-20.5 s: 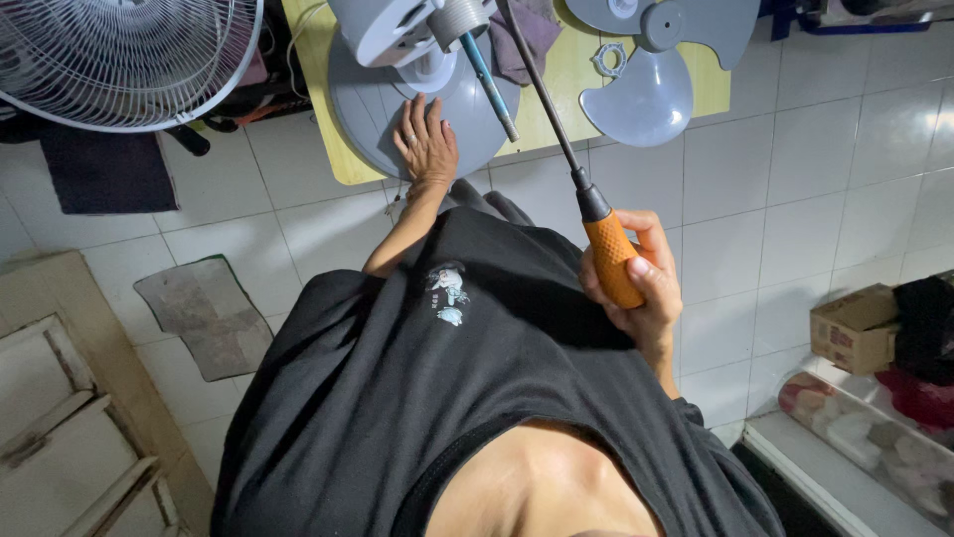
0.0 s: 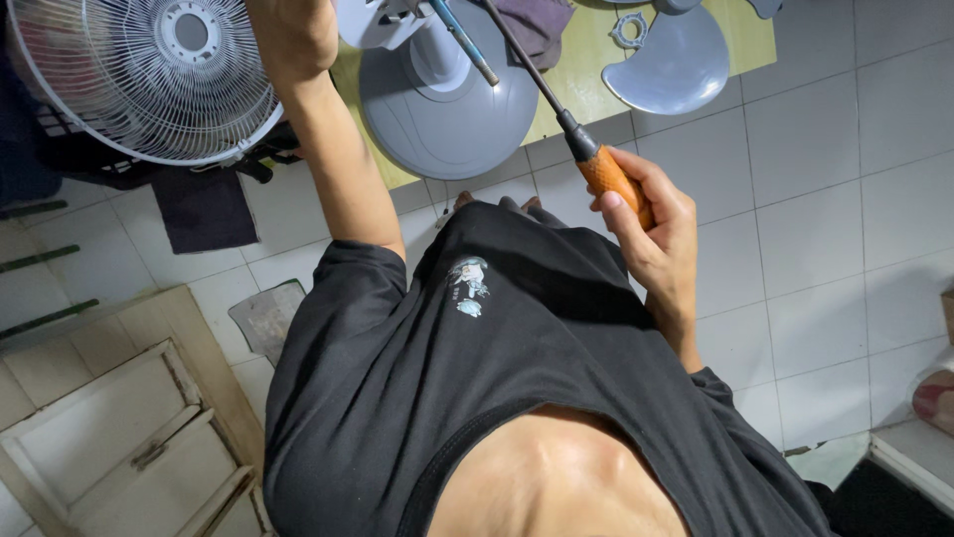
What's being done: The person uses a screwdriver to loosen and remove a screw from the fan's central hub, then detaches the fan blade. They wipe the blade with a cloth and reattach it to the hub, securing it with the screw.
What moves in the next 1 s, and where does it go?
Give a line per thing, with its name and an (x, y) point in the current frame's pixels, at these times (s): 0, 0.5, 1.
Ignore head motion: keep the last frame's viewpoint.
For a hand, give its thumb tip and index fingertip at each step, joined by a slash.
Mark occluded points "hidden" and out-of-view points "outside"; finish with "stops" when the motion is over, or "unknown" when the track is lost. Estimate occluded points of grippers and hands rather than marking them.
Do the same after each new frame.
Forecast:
right hand: (603, 193)/(607, 151) (588, 195)/(610, 150) (584, 189)/(603, 145)

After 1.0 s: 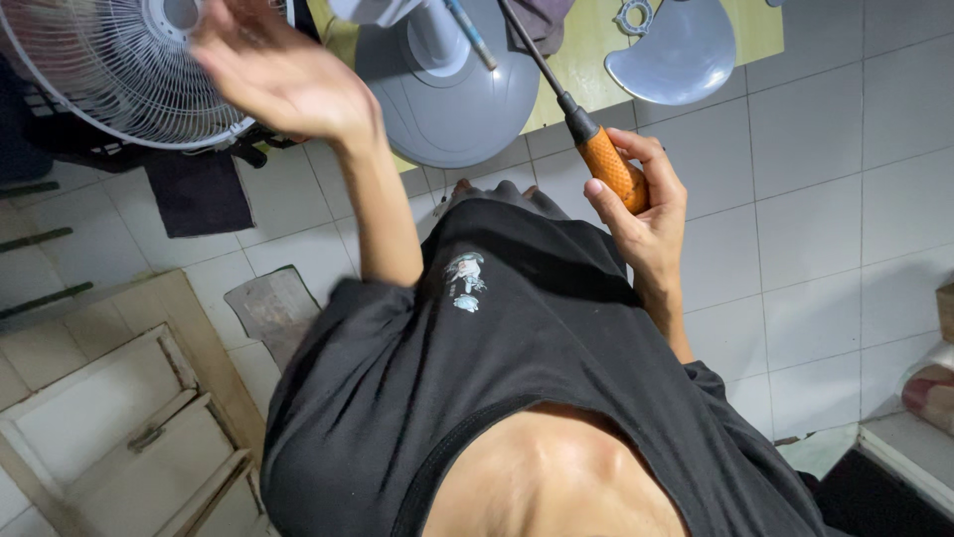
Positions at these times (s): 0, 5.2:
orange-handled screwdriver: (568, 104) (367, 145)
left hand: (224, 65)/(241, 33) (408, 159)/(410, 137)
right hand: (586, 183)/(608, 138) (621, 60)/(613, 65)

